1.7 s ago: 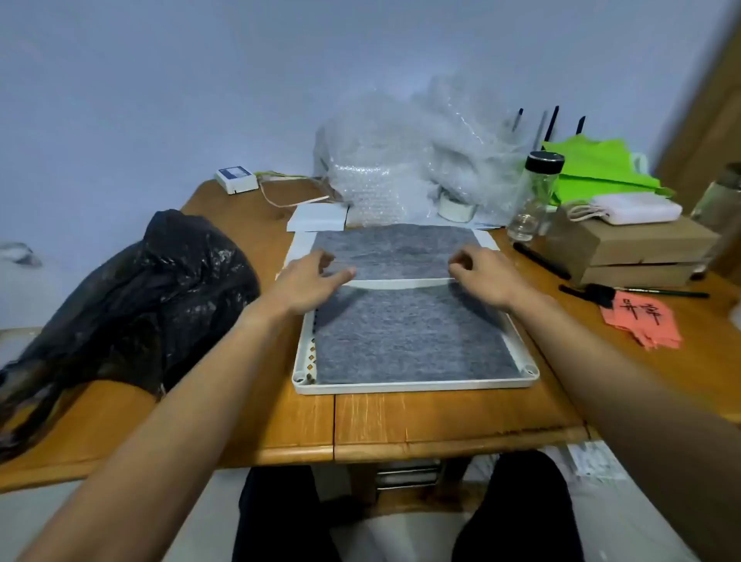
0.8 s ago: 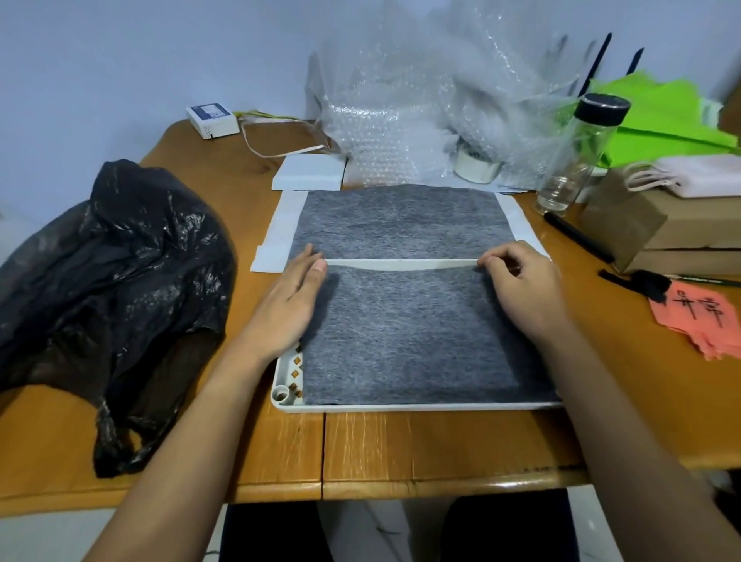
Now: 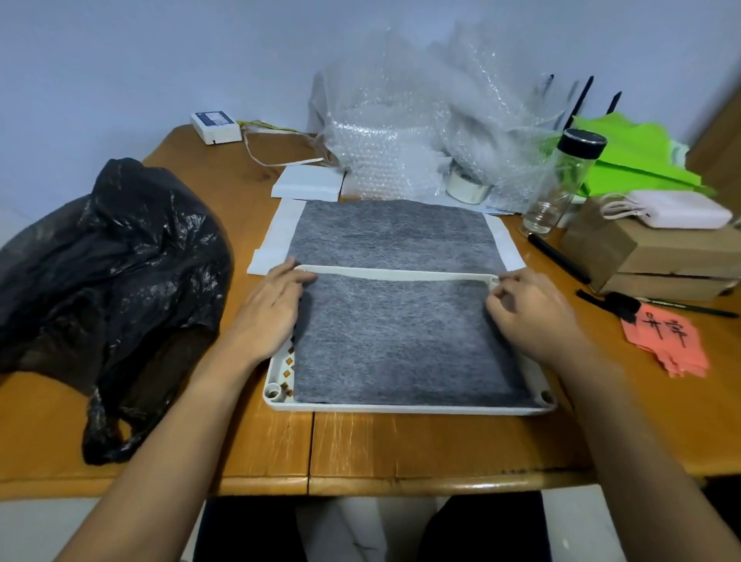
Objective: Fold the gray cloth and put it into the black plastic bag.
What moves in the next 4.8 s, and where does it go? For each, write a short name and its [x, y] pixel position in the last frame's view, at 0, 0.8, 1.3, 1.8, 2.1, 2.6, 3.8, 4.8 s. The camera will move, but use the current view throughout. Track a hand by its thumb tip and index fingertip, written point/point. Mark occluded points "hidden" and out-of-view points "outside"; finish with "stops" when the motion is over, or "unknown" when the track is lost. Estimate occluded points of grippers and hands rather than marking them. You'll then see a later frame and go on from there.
gray cloth with white edges: [403, 341] [404, 340] [407, 334] [356, 340] [348, 358] [347, 357] [339, 333] [355, 335]
left hand: [293, 277]/[315, 274] [298, 265]/[315, 272] [297, 261]/[316, 271] [301, 258]/[311, 273] [295, 253]/[306, 272] [297, 284]/[299, 269] [316, 302]/[322, 291] [323, 303]/[320, 291]
right hand: [490, 295]/[490, 298] [489, 295]/[490, 303] [476, 272]/[461, 270] [347, 268]/[338, 275] [310, 303]/[311, 312] [319, 312]/[309, 302] [311, 389]/[327, 308] [392, 274]/[398, 272]

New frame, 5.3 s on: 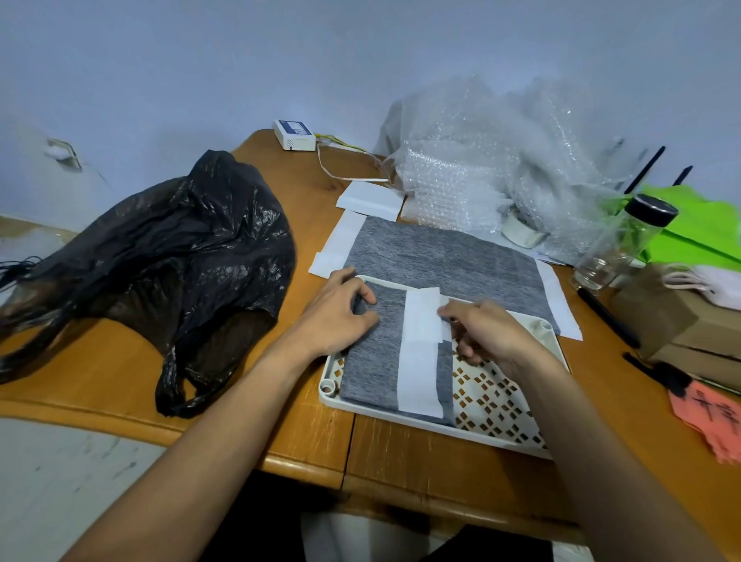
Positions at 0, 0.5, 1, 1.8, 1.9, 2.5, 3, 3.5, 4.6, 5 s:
gray cloth with white edges: [399, 351] [406, 347] [416, 339] [428, 308] [430, 310] [434, 302] [419, 307] [408, 312] [426, 310] [421, 307]
left hand: [375, 315]/[375, 302] [379, 308]/[365, 273] [390, 310]/[373, 313] [404, 269]/[404, 268] [407, 274]/[407, 269] [385, 281]/[407, 273] [394, 282]/[403, 250] [398, 276]/[397, 259] [411, 298]/[419, 282] [392, 297]/[414, 285]
right hand: [441, 310]/[447, 330] [436, 332]/[426, 320] [445, 321]/[438, 306] [448, 307]/[439, 303] [449, 316]/[442, 309] [465, 311]/[452, 295] [473, 331]/[445, 304] [468, 289]/[447, 291] [447, 311]/[434, 306] [450, 318]/[434, 299]

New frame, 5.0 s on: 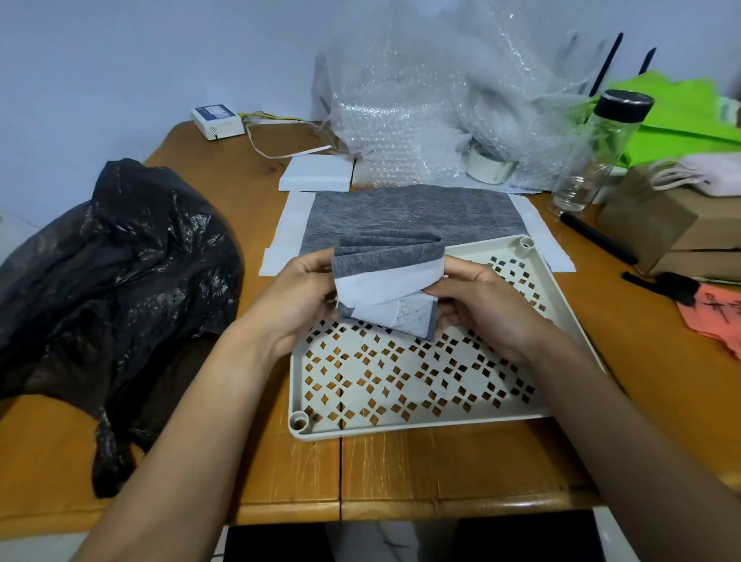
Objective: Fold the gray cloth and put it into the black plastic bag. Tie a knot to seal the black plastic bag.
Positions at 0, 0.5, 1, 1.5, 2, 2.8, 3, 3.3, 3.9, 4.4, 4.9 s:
gray cloth with white edges: [389, 284] [395, 284] [396, 297] [394, 294] [396, 306] [214, 307] [141, 308] [147, 292] [11, 348] outside outside
black plastic bag: [125, 299] [125, 299] [125, 299] [125, 299] [125, 299] [125, 299] [125, 299] [155, 287] [119, 321] [126, 338] [145, 336]
left hand: [355, 281]/[374, 262] [378, 259]/[370, 251] [378, 279]/[383, 258] [363, 289]/[386, 275] [375, 265]/[391, 288] [221, 285]/[214, 219] [168, 284]/[149, 217] [49, 308]/outside outside outside outside
right hand: [424, 288]/[401, 271] [426, 286]/[406, 270] [419, 277]/[403, 282] [423, 289]/[397, 269] [427, 297]/[403, 294] [211, 318]/[201, 297] [154, 315]/[141, 292] [158, 300]/[176, 292] [94, 343]/[101, 315] [38, 363]/[50, 317] [89, 325]/[50, 270]

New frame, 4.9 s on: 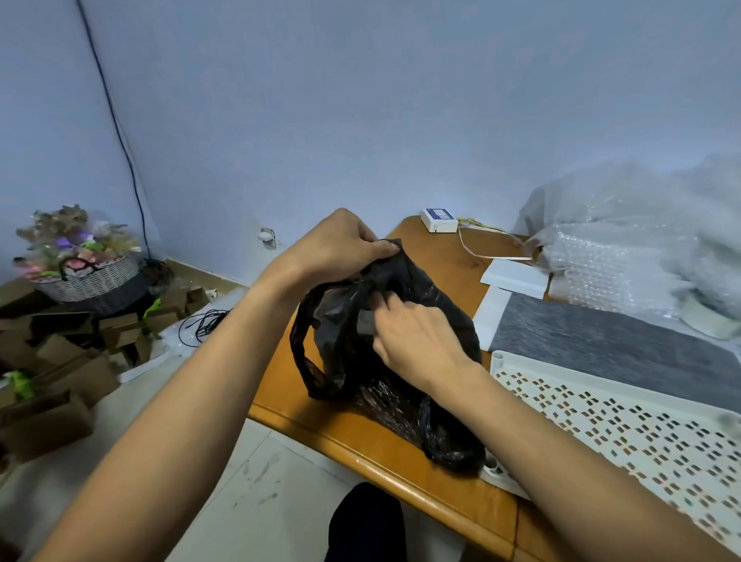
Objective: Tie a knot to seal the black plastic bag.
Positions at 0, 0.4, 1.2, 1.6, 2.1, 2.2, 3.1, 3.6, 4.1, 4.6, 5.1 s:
gray cloth with white edges: [367, 323] [391, 318] [440, 308] [440, 308] hidden hidden hidden hidden hidden hidden hidden
black plastic bag: [376, 353] [406, 319] [430, 326] [425, 340] [420, 332] [418, 336] [404, 352] [398, 359] [407, 330] [415, 315] [422, 314]
left hand: [396, 244]/[367, 272] [439, 209]/[382, 246] [400, 244]/[365, 276] [396, 336]/[380, 313] [365, 401]/[359, 384] [342, 401]/[344, 381] [253, 358]/[258, 350] [225, 331]/[240, 320] [251, 298]/[265, 300] [277, 250]/[273, 266] [310, 249]/[344, 249]
right hand: [382, 334]/[379, 297] [380, 304]/[388, 310] [404, 334]/[401, 322] [423, 412]/[433, 400] [506, 400]/[483, 389] [531, 402]/[516, 405] [482, 511]/[465, 496] [476, 487]/[502, 477] [560, 399]/[567, 392] [582, 315]/[587, 303] [581, 280]/[581, 279]

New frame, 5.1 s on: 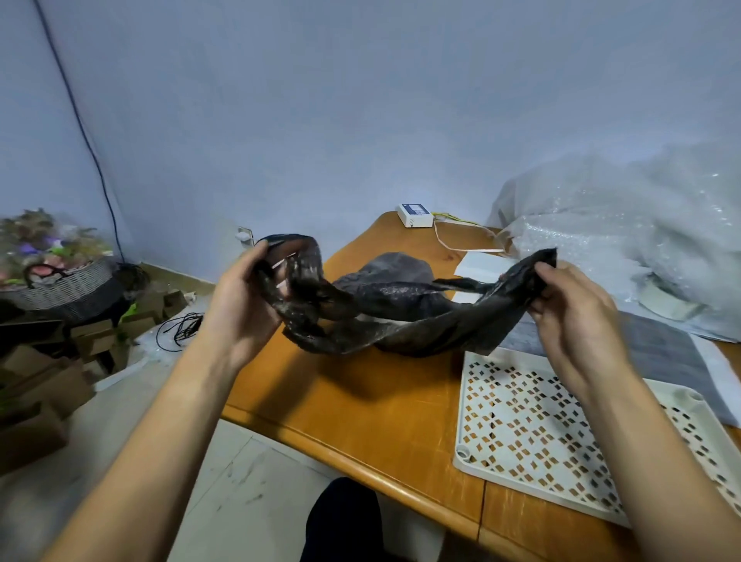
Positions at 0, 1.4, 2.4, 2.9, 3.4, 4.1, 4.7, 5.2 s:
black plastic bag: [394, 307] [402, 342] [423, 344] [415, 345] [431, 312] [471, 308] [463, 299] [470, 298]
left hand: [274, 245]/[307, 244] [403, 253]/[403, 271] [452, 335]/[433, 288] [416, 346]/[434, 354] [418, 254]/[426, 251] [496, 255]/[472, 277] [499, 198]/[503, 211] [520, 235]/[512, 254]
right hand: [536, 267]/[535, 266] [421, 299]/[412, 306] [442, 305]/[430, 332] [449, 301]/[431, 325] [451, 242]/[435, 253] [516, 213]/[486, 222] [507, 232]/[490, 236] [512, 214]/[505, 240]

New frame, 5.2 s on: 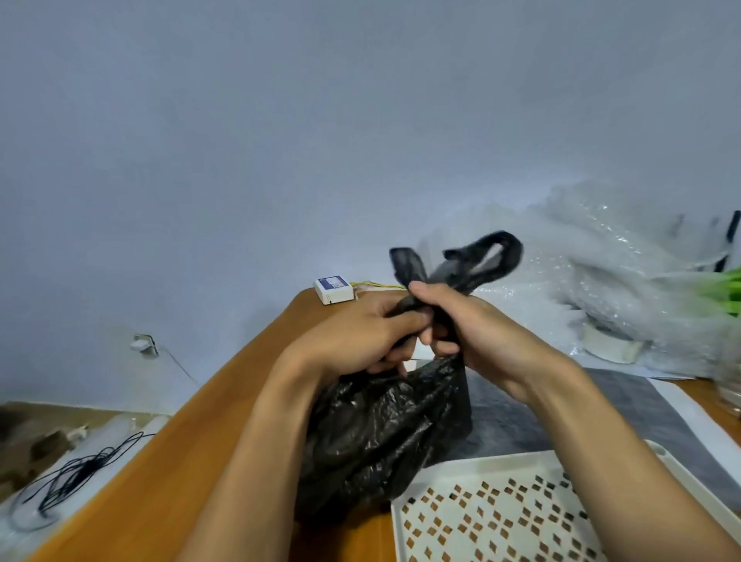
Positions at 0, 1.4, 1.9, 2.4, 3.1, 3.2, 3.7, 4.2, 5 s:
black plastic bag: [380, 417] [376, 367] [369, 335] [355, 390] [322, 367] [309, 334] [277, 378] [267, 385] [277, 385]
left hand: [427, 311]/[423, 339] [354, 252]/[366, 254] [239, 265]/[254, 259] [353, 284]/[349, 273] [285, 344]/[286, 338] [272, 345]/[271, 331] [230, 448]/[242, 393] [213, 408]/[191, 360] [222, 401]/[225, 369]
right hand: [409, 287]/[408, 322] [468, 288]/[462, 306] [469, 293]/[471, 310] [432, 300]/[408, 300] [380, 353]/[357, 343] [384, 351]/[359, 342] [374, 345]/[353, 358] [300, 494]/[304, 497] [275, 533]/[274, 527]

